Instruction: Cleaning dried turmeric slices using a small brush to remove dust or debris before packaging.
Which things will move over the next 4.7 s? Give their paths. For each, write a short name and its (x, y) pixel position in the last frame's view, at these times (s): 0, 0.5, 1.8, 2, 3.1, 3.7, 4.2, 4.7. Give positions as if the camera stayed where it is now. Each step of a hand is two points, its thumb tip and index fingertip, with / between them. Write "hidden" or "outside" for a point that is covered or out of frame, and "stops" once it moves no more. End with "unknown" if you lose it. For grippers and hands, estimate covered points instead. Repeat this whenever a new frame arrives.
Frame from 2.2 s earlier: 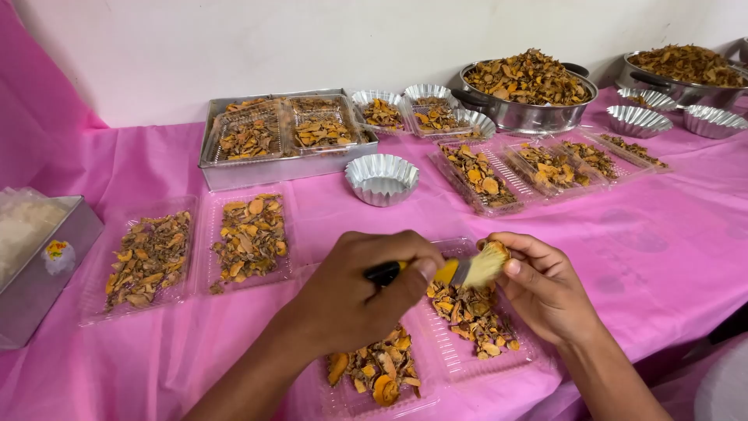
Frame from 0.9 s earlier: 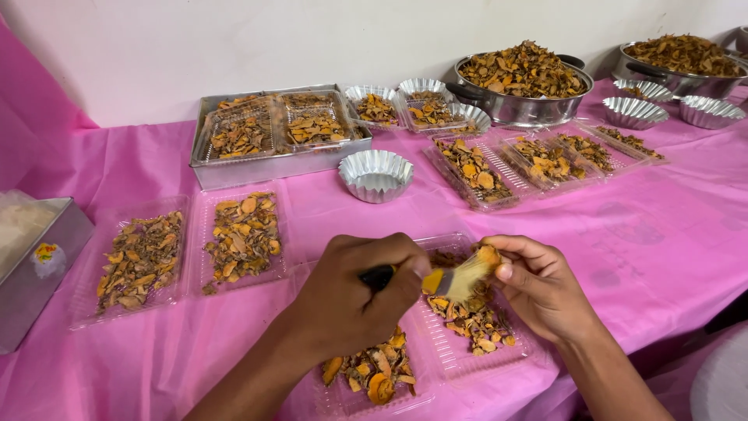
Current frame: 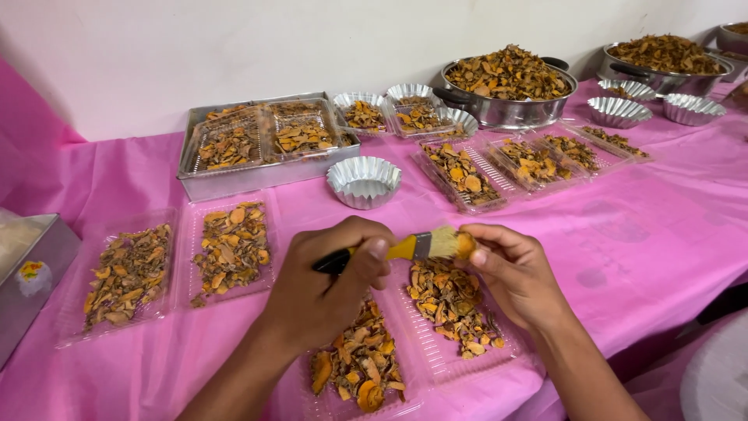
small brush with yellow and black handle: (393, 250) (367, 241) (394, 252) (385, 261) (388, 278) (392, 260) (384, 257) (383, 264)
round dried turmeric slice: (464, 244) (442, 234) (455, 240) (456, 241) (455, 245) (458, 249) (461, 252) (455, 246)
left hand: (378, 244)/(396, 254) (346, 229)/(369, 239) (377, 259)/(399, 263) (375, 254)/(390, 266) (382, 263)/(377, 285) (370, 259)/(393, 271) (369, 250)/(382, 268) (376, 253)/(382, 272)
right hand: (473, 259)/(466, 231) (449, 246)/(443, 220) (463, 254)/(453, 227) (464, 256)/(454, 227) (464, 257)/(454, 227) (471, 256)/(454, 234) (466, 259)/(455, 237) (464, 258)/(455, 231)

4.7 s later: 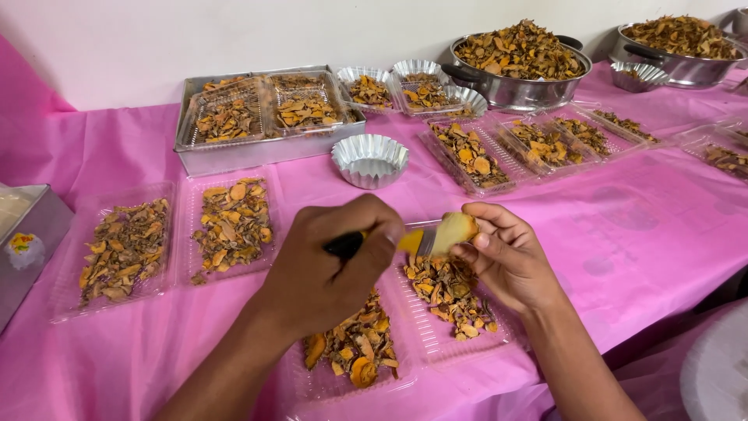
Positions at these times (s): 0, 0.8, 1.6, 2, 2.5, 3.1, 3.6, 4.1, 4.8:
small brush with yellow and black handle: (400, 242) (404, 238) (410, 233) (406, 258) (403, 248) (414, 247) (419, 248) (413, 252) (416, 238)
left hand: (392, 230)/(397, 251) (395, 231)/(403, 250) (393, 235)/(411, 240) (403, 240)/(400, 264) (394, 234)/(393, 258) (411, 236)/(407, 259) (412, 238)/(413, 260) (408, 235)/(405, 263) (404, 233)/(412, 251)

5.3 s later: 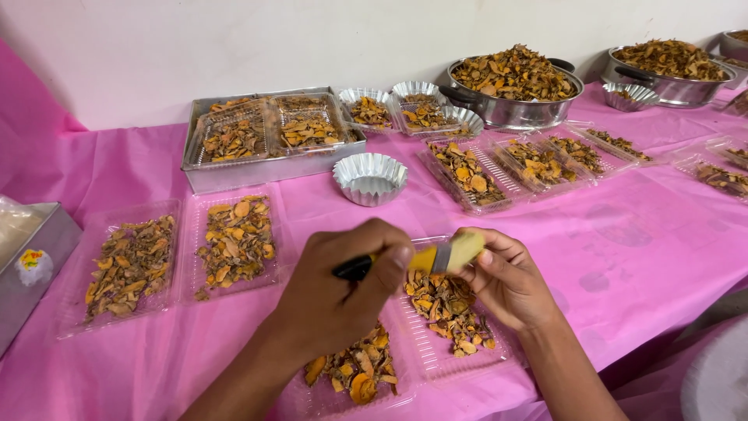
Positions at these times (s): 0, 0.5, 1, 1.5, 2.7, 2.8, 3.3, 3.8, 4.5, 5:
small brush with yellow and black handle: (413, 260) (411, 269) (408, 275) (398, 280) (410, 259) (408, 260) (404, 254) (419, 257) (402, 276) (402, 274)
left hand: (404, 255)/(408, 272) (406, 253)/(405, 278) (403, 254)/(400, 280) (394, 255)/(394, 280) (400, 255)/(406, 265) (395, 251)/(400, 266) (387, 242)/(391, 264) (405, 263)/(419, 263) (396, 257)/(390, 281) (398, 253)/(388, 280)
right hand: (479, 257)/(464, 233) (481, 257)/(466, 235) (476, 262)/(462, 237) (478, 264)/(463, 239) (478, 252)/(474, 247) (481, 256)/(481, 250) (495, 257)/(476, 238) (481, 261)/(463, 242) (488, 256)/(472, 231) (482, 257)/(468, 232)

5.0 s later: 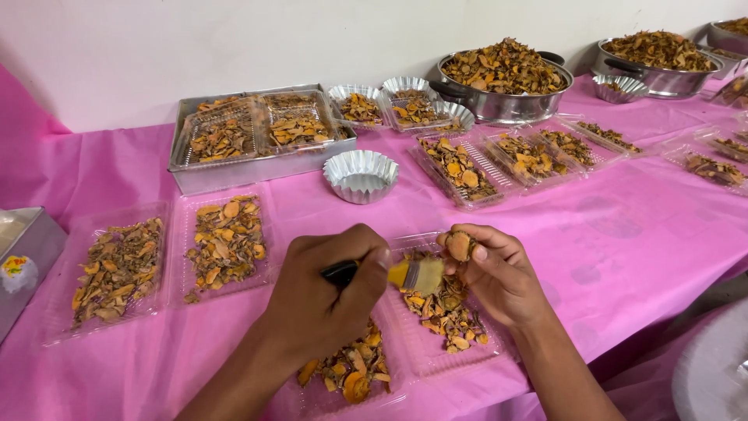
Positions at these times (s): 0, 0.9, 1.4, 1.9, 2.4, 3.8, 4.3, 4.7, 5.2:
small brush with yellow and black handle: (389, 274) (402, 264) (400, 263) (402, 256) (400, 260) (297, 208) (328, 231) (361, 247) (376, 259)
round dried turmeric slice: (459, 246) hidden hidden hidden hidden hidden (338, 182) stops
left hand: (384, 252)/(376, 280) (391, 255)/(393, 277) (386, 250)/(395, 274) (385, 247)/(395, 265) (381, 249)/(392, 272) (262, 202)/(294, 215) (312, 228)/(323, 253) (356, 239)/(360, 258) (375, 245)/(372, 269)
right hand: (473, 253)/(458, 228) (466, 257)/(453, 237) (471, 257)/(458, 238) (472, 253)/(457, 235) (470, 254)/(457, 233) (400, 165)/(383, 160) (429, 234)/(437, 251) (460, 285)/(458, 284) (455, 262)/(451, 271)

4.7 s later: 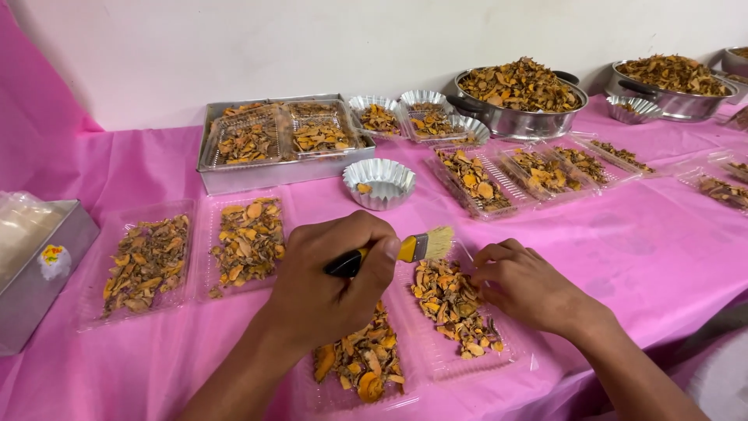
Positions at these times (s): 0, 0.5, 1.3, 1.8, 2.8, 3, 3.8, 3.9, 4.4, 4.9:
small brush with yellow and black handle: (395, 251) (406, 263) (420, 257) (410, 251) (413, 263) (416, 275) (410, 261) (416, 250) (411, 239) (409, 240)
thin orange dried turmeric slice: hidden (466, 277) (476, 257) (475, 248) (474, 247) (475, 248) (476, 248) (476, 250) (475, 257) (478, 256)
left hand: (393, 243)/(392, 262) (407, 251)/(401, 273) (409, 250)/(414, 266) (389, 237)/(405, 257) (401, 246)/(408, 270) (411, 254)/(409, 280) (390, 235)/(406, 259) (395, 231)/(411, 251) (389, 223)/(407, 241) (387, 221)/(404, 240)
right hand: (475, 295)/(473, 294) (473, 272)/(468, 281) (480, 262)/(476, 238) (479, 256)/(474, 233) (485, 257)/(479, 235) stops

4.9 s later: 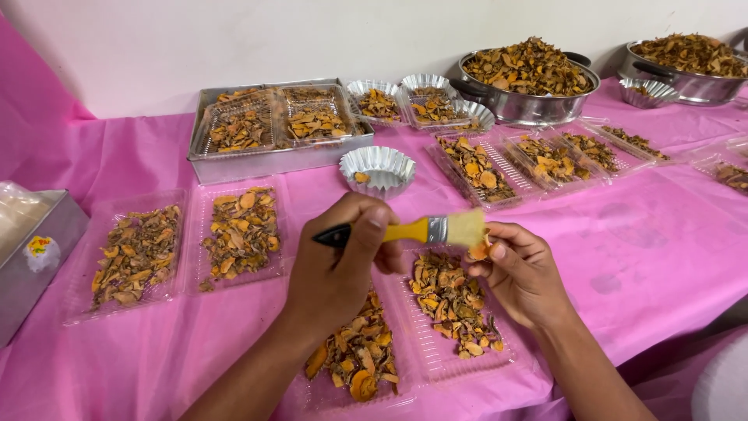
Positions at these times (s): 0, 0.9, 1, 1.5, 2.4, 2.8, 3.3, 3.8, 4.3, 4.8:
small brush with yellow and black handle: (404, 232) (406, 265) (400, 237) (400, 239) (424, 254) (413, 247) (409, 254) (415, 240) (414, 253) (421, 276)
left hand: (380, 212)/(400, 231) (387, 225)/(403, 250) (373, 207)/(393, 233) (374, 208)/(394, 233) (415, 251)/(415, 266) (407, 241)/(405, 255) (404, 251)/(403, 263) (397, 239)/(405, 258) (404, 237)/(409, 264) (414, 252)/(410, 281)
right hand: (492, 250)/(483, 231) (490, 253)/(482, 230) (491, 254)/(483, 231) (489, 255)/(482, 234) (484, 249)/(479, 241) (478, 246)/(469, 236) (469, 245)/(459, 245) (483, 258)/(471, 245) (480, 254)/(478, 254) (485, 259)/(486, 262)

